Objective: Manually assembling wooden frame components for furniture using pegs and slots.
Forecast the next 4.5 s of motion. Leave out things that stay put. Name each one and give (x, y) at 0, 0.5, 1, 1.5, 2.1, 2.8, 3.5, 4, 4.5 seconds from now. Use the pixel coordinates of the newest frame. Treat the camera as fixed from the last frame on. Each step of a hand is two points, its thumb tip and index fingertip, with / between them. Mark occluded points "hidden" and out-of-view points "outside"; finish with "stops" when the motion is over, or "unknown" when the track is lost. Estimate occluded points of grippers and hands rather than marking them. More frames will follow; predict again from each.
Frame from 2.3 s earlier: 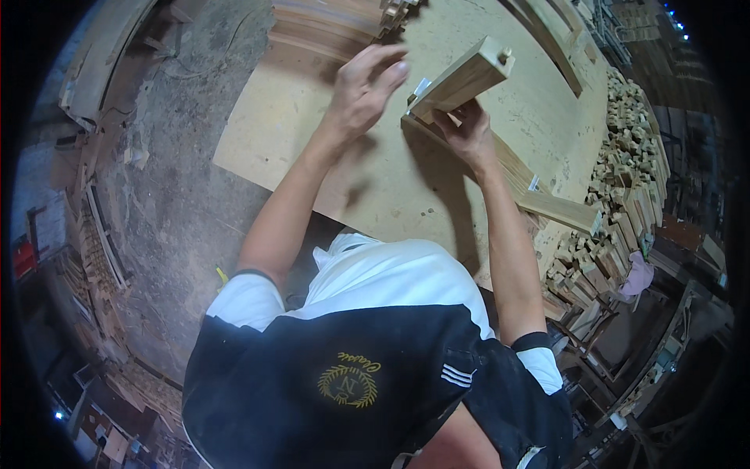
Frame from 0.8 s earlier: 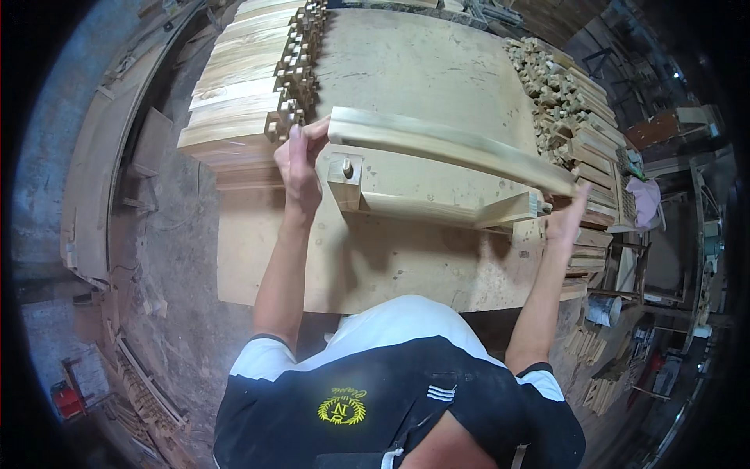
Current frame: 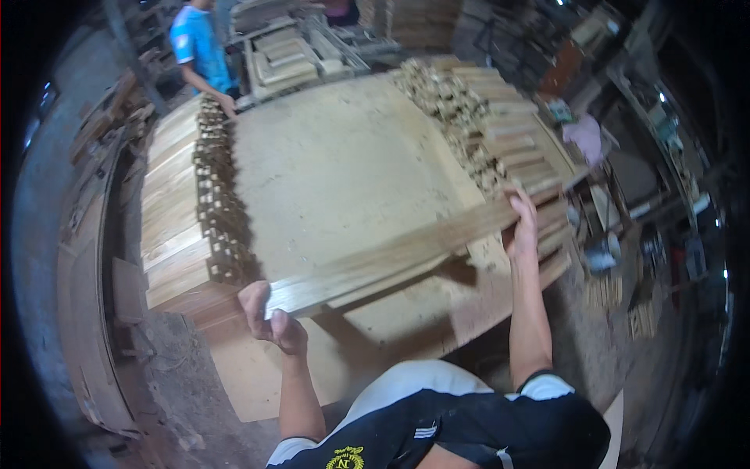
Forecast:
wide grooved wooden rail: (296, 301) (296, 301) (293, 261) (292, 230) hidden hidden hidden hidden hidden
long slotted wooden leg: (393, 258) (385, 245) (445, 286) (389, 234) (607, 226) stops
wooden frame assembly: (387, 285) (387, 285) (414, 272) (363, 196) hidden hidden hidden hidden hidden
bundle of slotted wooden legs: hidden hidden hidden hidden (564, 466) (564, 466) (564, 466) (559, 465) (552, 453)
left hand: (276, 312)/(264, 285) (251, 295)/(221, 262) (407, 336)/(359, 317) (369, 251)/(344, 243) (471, 347)/(476, 330) (455, 450)/(463, 443) (595, 423)/(590, 424) (588, 441)/(585, 444) (570, 433)/(569, 429)
right hand: (513, 199)/(507, 185) (491, 198)/(486, 190) (510, 259)/(502, 242) (507, 293)/(516, 277) (489, 393)/(497, 385) outside outside outside outside

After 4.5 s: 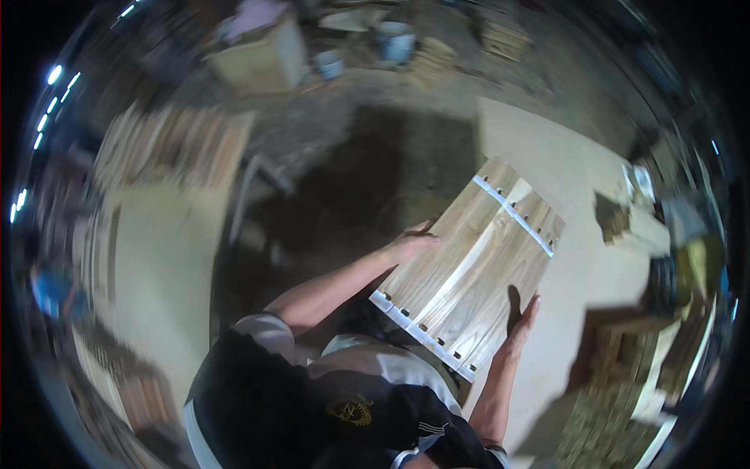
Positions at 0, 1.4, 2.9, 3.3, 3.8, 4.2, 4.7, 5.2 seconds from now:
bundle of slotted wooden legs: (469, 267) (269, 156) (245, 148) stops
pair of narrow wooden rails: hidden hidden (367, 18) (273, 27) (283, 67) (258, 47) (275, 59) (273, 73)
left hand: (440, 240)/(446, 222) (224, 145)/(219, 167) (309, 103)/(291, 96) (244, 30)/(243, 40) (256, 61)/(274, 67) (252, 30)/(247, 45) (282, 50)/(267, 60) (197, 167)/(177, 201)
right hand: (537, 298)/(529, 282) (284, 157)/(310, 175) (381, 40)/(377, 44) (304, 62)/(293, 58) (301, 64)/(279, 48) (287, 79)/(282, 75) (310, 88)/(294, 83) (350, 61)/(344, 55)

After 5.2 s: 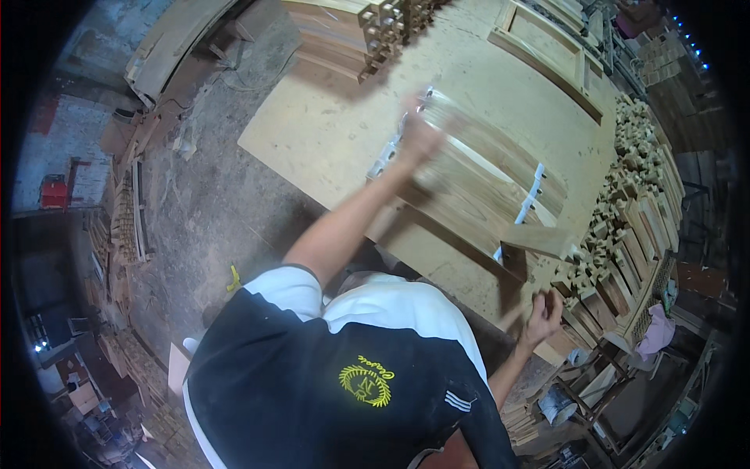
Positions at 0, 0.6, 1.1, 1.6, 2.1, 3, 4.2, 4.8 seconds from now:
wide grooved wooden rail: hidden (305, 53) (302, 113) (342, 118) (418, 104) (389, 139) stops
left hand: (460, 123)/(426, 90) (330, 69)/(298, 63) (295, 141)/(308, 123) (328, 125)/(368, 100) (457, 103)/(459, 83) (371, 113)/(384, 93) (369, 81)/(387, 66) (360, 91)/(385, 69)
right hand: (539, 296)/(548, 290) (486, 262)/(496, 253) (423, 213)/(433, 200) (391, 136)/(400, 103) (405, 148)/(423, 127) (446, 212)/(468, 193) (627, 273)/(629, 274) (613, 260)/(608, 255)

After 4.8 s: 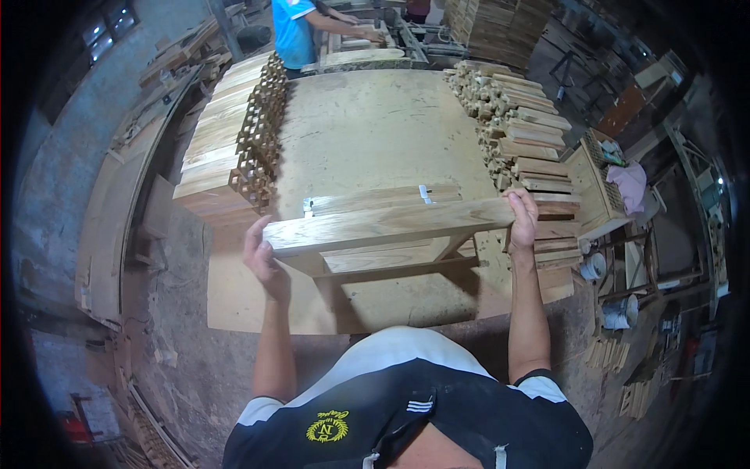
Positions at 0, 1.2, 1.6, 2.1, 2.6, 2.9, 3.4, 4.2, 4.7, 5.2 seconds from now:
pair of narrow wooden rails: (455, 246) (433, 157) (422, 131) (408, 101) stops
wide grooved wooden rail: (305, 263) (299, 162) (310, 133) (323, 101) stops
long slotted wooden leg: (393, 224) (391, 194) (379, 148) (378, 123) stops
long slotted wooden leg: hidden hidden (399, 250) (390, 250) (399, 272) (400, 278) (371, 277) stops
long slotted wooden leg: hidden hidden (398, 235) (389, 233) (406, 255) (407, 253) (372, 262) stops
pair of narrow wooden rails: hidden hidden hidden hidden hidden hidden (557, 277) (568, 283) (491, 309) (482, 251)
left hand: (262, 244)/(267, 218) (352, 196)/(349, 179) (374, 133)/(358, 110) (319, 238)/(309, 237) (289, 254)/(282, 247) (308, 246)/(305, 243) (400, 295)/(396, 248) (464, 289)/(461, 263) (492, 262)/(506, 275) (486, 236)/(474, 209)
right hand: (512, 196)/(506, 197) (511, 223)/(522, 201) (479, 234)/(490, 227) (465, 231)/(468, 232) (483, 248)/(491, 239) (465, 240)/(479, 233) (545, 260)/(545, 275) (565, 317)/(552, 318) (503, 316)/(506, 298) (471, 265)/(468, 251)

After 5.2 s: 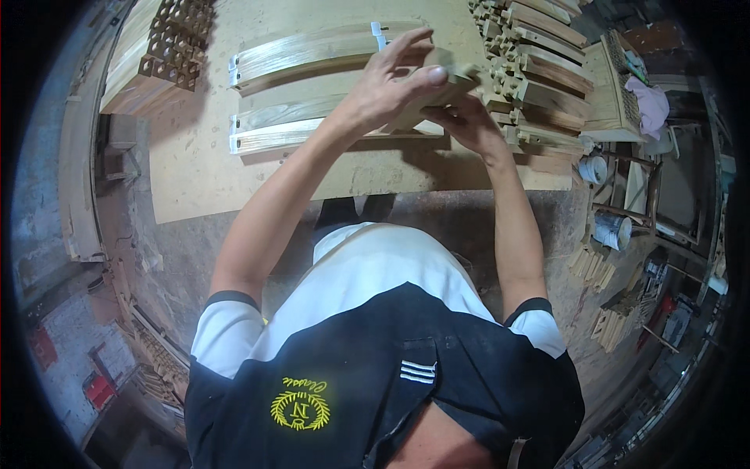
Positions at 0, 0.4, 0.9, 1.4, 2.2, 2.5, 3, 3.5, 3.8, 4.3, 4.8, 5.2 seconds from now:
long slotted wooden leg: (299, 114) (299, 114) (299, 114) (299, 114) (299, 114) (299, 114) (299, 114) (317, 109) (297, 65) (297, 80) (302, 107) (345, 87)
pair of narrow wooden rails: (431, 88) (409, 83) (408, 96) (402, 107) stops
wide grooved wooden rail: hidden hidden hidden (131, 92) (256, 87) (254, 97) (254, 109) (233, 127) (233, 127) hidden hidden hidden
left hand: (437, 67)/(428, 38) (430, 80)/(403, 67) (410, 114)/(373, 62) (147, 72)/(133, 108) (217, 143)/(207, 122) (177, 129)/(179, 112) (208, 116)/(200, 100) (230, 115)/(247, 125) (171, 108)/(202, 103) (165, 128)/(174, 105) (167, 150)/(172, 122) (178, 147)/(153, 89)
right hand: (429, 115)/(426, 98) (414, 117)/(412, 98) (445, 140)/(447, 125) (359, 174)/(364, 161) (221, 120)/(230, 99) (224, 129)/(227, 112) (244, 151)/(233, 123) (461, 120)/(464, 116) (500, 69)/(486, 62) (530, 67)/(526, 61) (523, 96)/(521, 95) (512, 85)/(509, 84)

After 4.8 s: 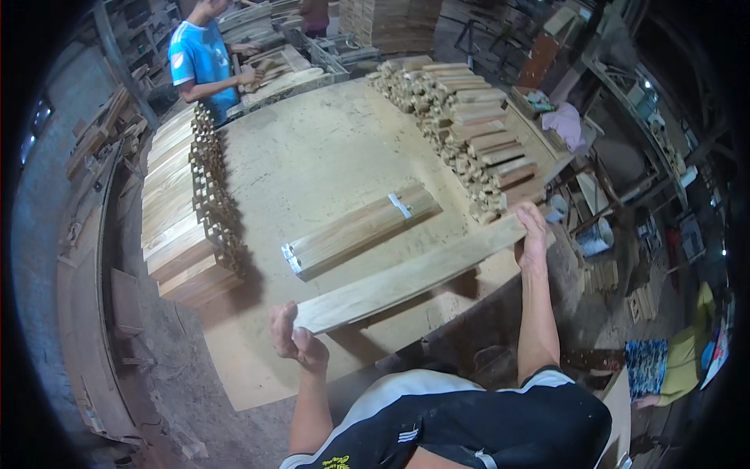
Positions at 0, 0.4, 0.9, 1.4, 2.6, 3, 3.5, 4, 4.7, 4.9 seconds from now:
bundle of slotted wooden legs: (357, 229) (357, 229) (357, 229) (357, 229) (357, 229) (357, 229) (355, 235) (376, 257) (388, 262) (388, 262)
long slotted wooden leg: (393, 293) (393, 293) (418, 290) (414, 293) (362, 170) hidden hidden hidden (332, 113) (332, 113)
long slotted wooden leg: (416, 272) (407, 250) (415, 251) (405, 244) (356, 205) (328, 175) (321, 160) stops
pair of narrow wooden rails: (454, 251) (454, 251) (457, 263) (453, 260) (398, 162) (350, 140) hidden hidden (357, 120) (357, 120)
wide grooved wooden rail: hidden hidden (311, 326) (305, 321) (264, 218) (260, 173) (262, 164) (263, 155) stops
left hand: (300, 329)/(290, 304) (383, 313)/(326, 271) (453, 271)/(417, 257) (446, 271)/(416, 248) (397, 201)/(359, 205) (340, 152)/(314, 134) (287, 263)/(293, 264) (262, 293)/(258, 283) (299, 261)/(280, 247) (321, 266)/(297, 249)
right hand: (518, 209)/(516, 209) (510, 206)/(508, 206) (444, 270)/(449, 243) (441, 266)/(444, 249) (440, 217)/(449, 192) (444, 215)/(452, 205) (419, 194)/(429, 197) (446, 212)/(447, 204) (528, 221)/(529, 232) (536, 229)/(535, 235)

